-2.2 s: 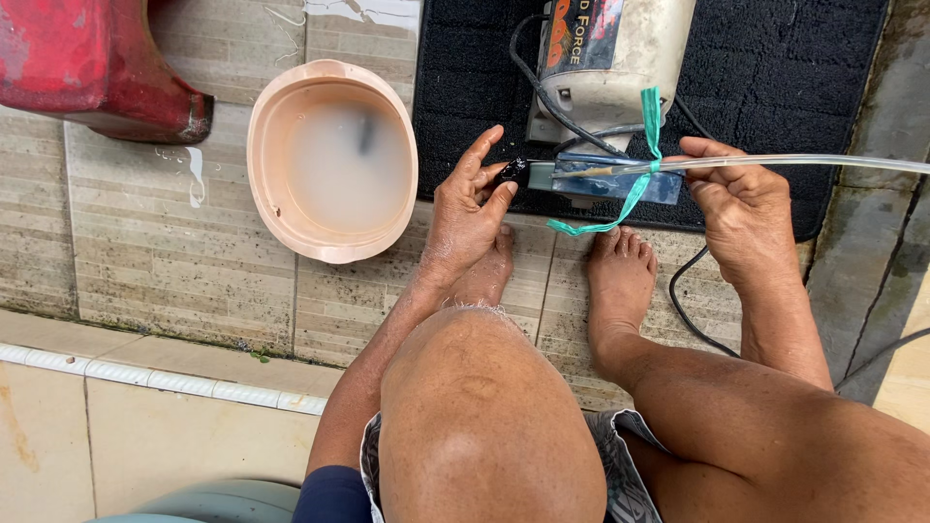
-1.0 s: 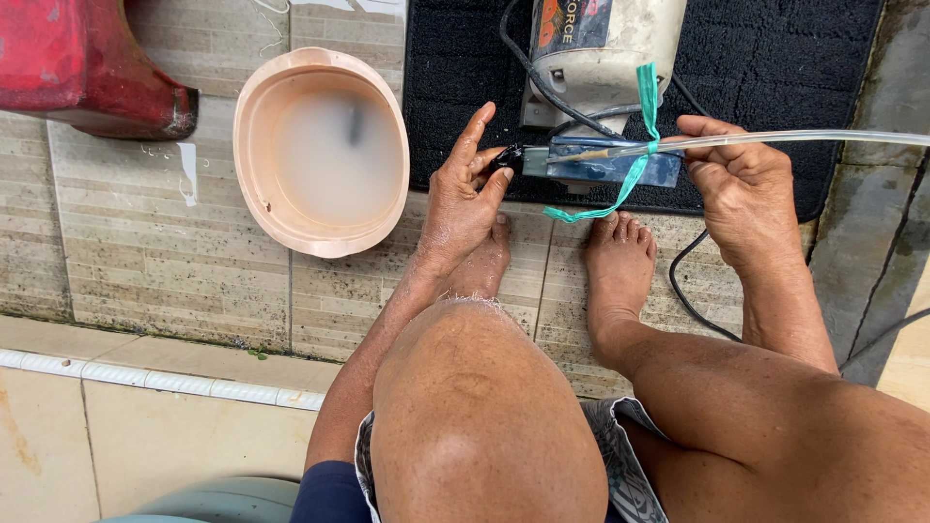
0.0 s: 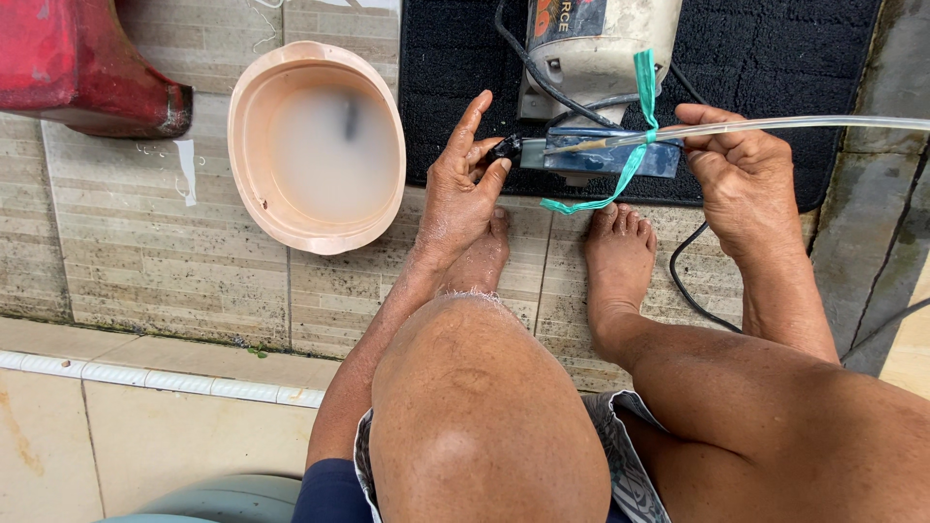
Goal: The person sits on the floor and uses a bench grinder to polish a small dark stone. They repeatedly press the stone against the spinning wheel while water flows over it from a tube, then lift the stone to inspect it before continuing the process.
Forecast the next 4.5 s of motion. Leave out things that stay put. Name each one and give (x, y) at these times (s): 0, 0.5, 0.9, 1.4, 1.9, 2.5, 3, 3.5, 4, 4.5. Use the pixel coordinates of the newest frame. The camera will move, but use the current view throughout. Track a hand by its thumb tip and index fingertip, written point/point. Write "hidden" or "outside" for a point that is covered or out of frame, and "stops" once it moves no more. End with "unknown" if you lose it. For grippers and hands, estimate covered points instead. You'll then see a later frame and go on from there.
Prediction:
small black stone: (504, 148) (506, 146) (505, 145) (505, 145) (506, 145) (472, 140) (358, 184) (327, 190) (339, 208) (345, 205)
left hand: (504, 164)/(486, 99) (504, 163)/(486, 97) (503, 162)/(487, 95) (504, 161)/(488, 91) (503, 161)/(487, 91) (472, 153)/(457, 107) (355, 191)/(361, 191) (345, 202)/(319, 167) (351, 223)/(327, 181) (354, 226)/(331, 177)
right hand: (691, 151)/(675, 145) (689, 151)/(673, 145) (689, 150)/(677, 152) (688, 149)/(671, 140) (688, 149)/(670, 141) (691, 153)/(673, 141) (679, 154)/(673, 117) (695, 163)/(681, 130) (689, 167)/(685, 118) (684, 170)/(674, 121)

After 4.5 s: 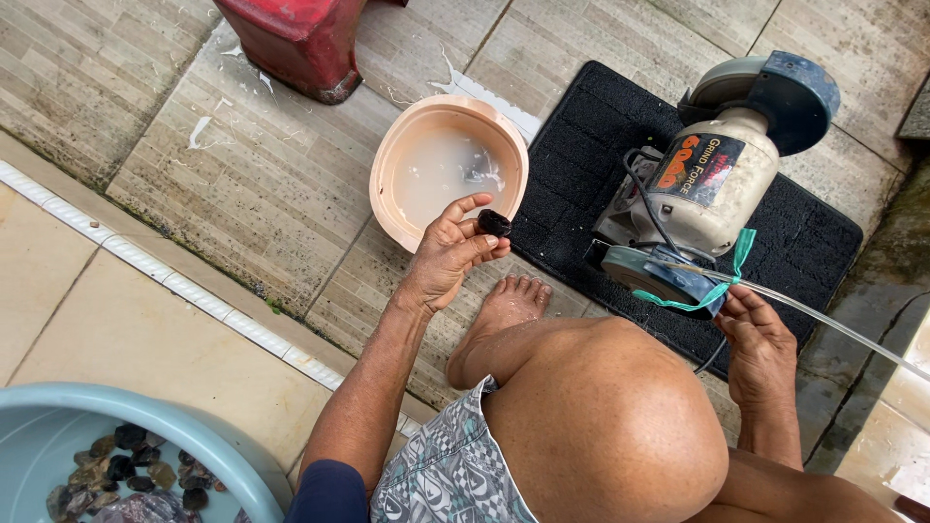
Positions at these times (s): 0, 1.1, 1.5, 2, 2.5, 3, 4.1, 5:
small black stone: (494, 224) (507, 218) (508, 219) (518, 223) (517, 226) (518, 227) (639, 23) outside
left hand: (497, 241)/(492, 199) (495, 227)/(504, 211) (494, 220)/(511, 205) (505, 228)/(522, 214) (505, 229)/(524, 209) (510, 231)/(523, 216) (606, 43)/outside outside
right hand: (726, 322)/(728, 286) (729, 322)/(733, 288) (729, 321)/(734, 287) (725, 321)/(729, 288) (724, 321)/(728, 294) (723, 322)/(726, 292) (717, 305)/(718, 274) (718, 311)/(717, 278)

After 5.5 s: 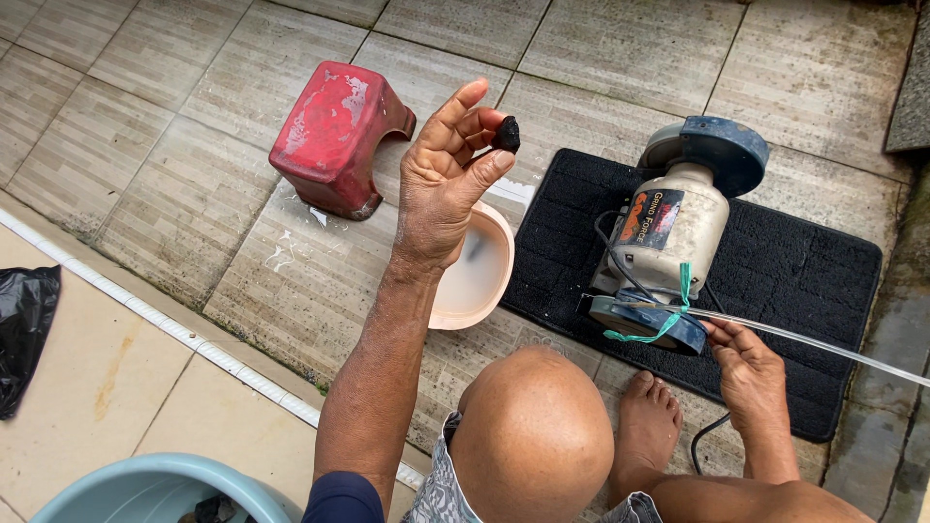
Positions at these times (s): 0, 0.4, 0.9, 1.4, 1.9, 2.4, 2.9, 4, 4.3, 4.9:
small black stone: (506, 137) (519, 182) (567, 289) (579, 301) stops
left hand: (511, 160)/(481, 88) (525, 202)/(519, 164) (563, 297)/(565, 278) (581, 312)/(584, 293) (585, 315)/(590, 297) stops
right hand: (716, 353)/(707, 319) (714, 349)/(703, 322) (715, 351)/(703, 337) (717, 353)/(702, 335) (717, 355)/(701, 333) (717, 354)/(701, 328) (716, 351)/(705, 334) stops

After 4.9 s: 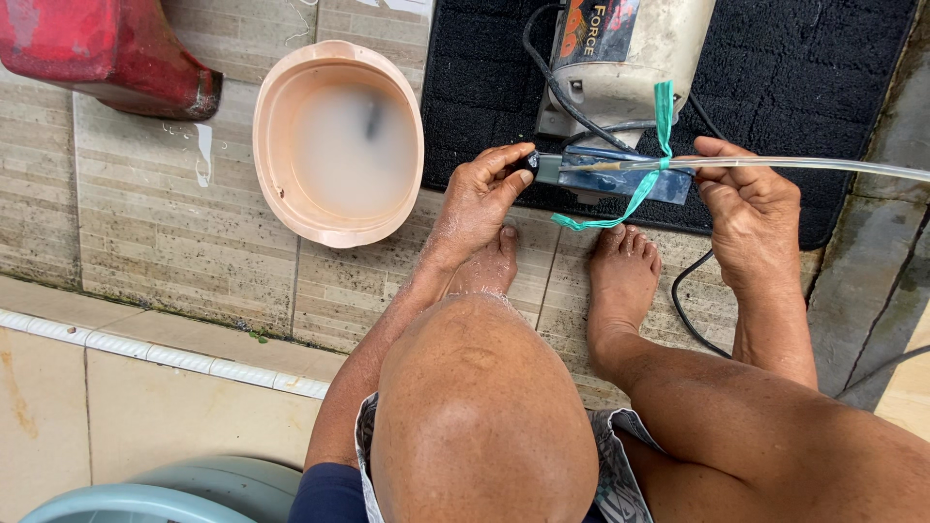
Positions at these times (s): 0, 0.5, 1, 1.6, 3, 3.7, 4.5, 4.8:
small black stone: (525, 163) (522, 164) (524, 162) (527, 159) (528, 157) (526, 160) (381, 166) (382, 167)
left hand: (527, 176)/(534, 148) (524, 176)/(527, 150) (529, 174)/(534, 147) (530, 171)/(533, 145) (530, 169)/(535, 142) (530, 175)/(535, 147) (383, 168)/(381, 174) (376, 174)/(385, 182)
right hand: (705, 189)/(687, 173) (705, 184)/(693, 170) (707, 187)/(685, 165) (708, 189)/(684, 169) (705, 188)/(684, 161) (704, 181)/(691, 173) (704, 174)/(696, 146) (704, 188)/(687, 159)

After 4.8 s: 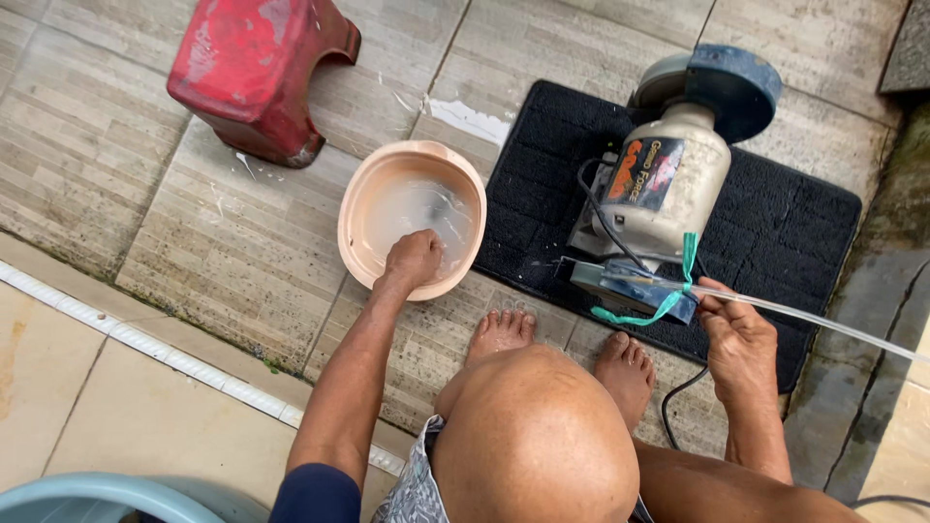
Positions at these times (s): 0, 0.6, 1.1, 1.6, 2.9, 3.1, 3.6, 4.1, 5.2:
small black stone: (446, 243) (470, 244) (486, 257) (513, 266) (570, 271) stops
left hand: (435, 247)/(439, 255) (457, 230)/(479, 224) (474, 264)/(488, 224) (502, 272)/(518, 248) (567, 281)/(578, 262) stops

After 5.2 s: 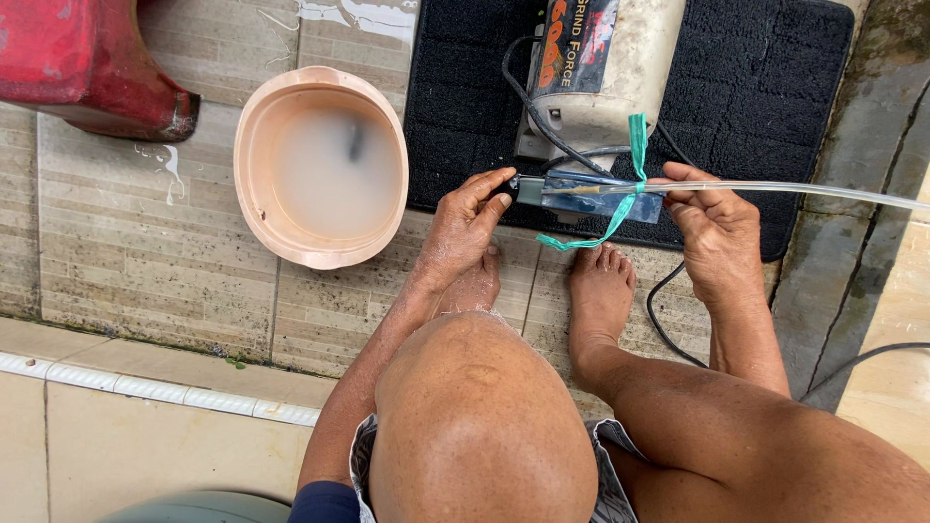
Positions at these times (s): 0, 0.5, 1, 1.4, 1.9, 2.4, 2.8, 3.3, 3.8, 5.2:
small black stone: (507, 187) (507, 190) (505, 193) (341, 176) (344, 216) (338, 238) (337, 237) (315, 244) (301, 240) (268, 181)
left hand: (505, 197)/(516, 170) (506, 201)/(516, 175) (498, 208)/(509, 180) (357, 179)/(350, 166) (317, 202)/(339, 199) (360, 235)/(335, 211) (338, 245)/(327, 203) (306, 259)/(299, 199) (289, 262)/(284, 218) (245, 212)/(246, 182)

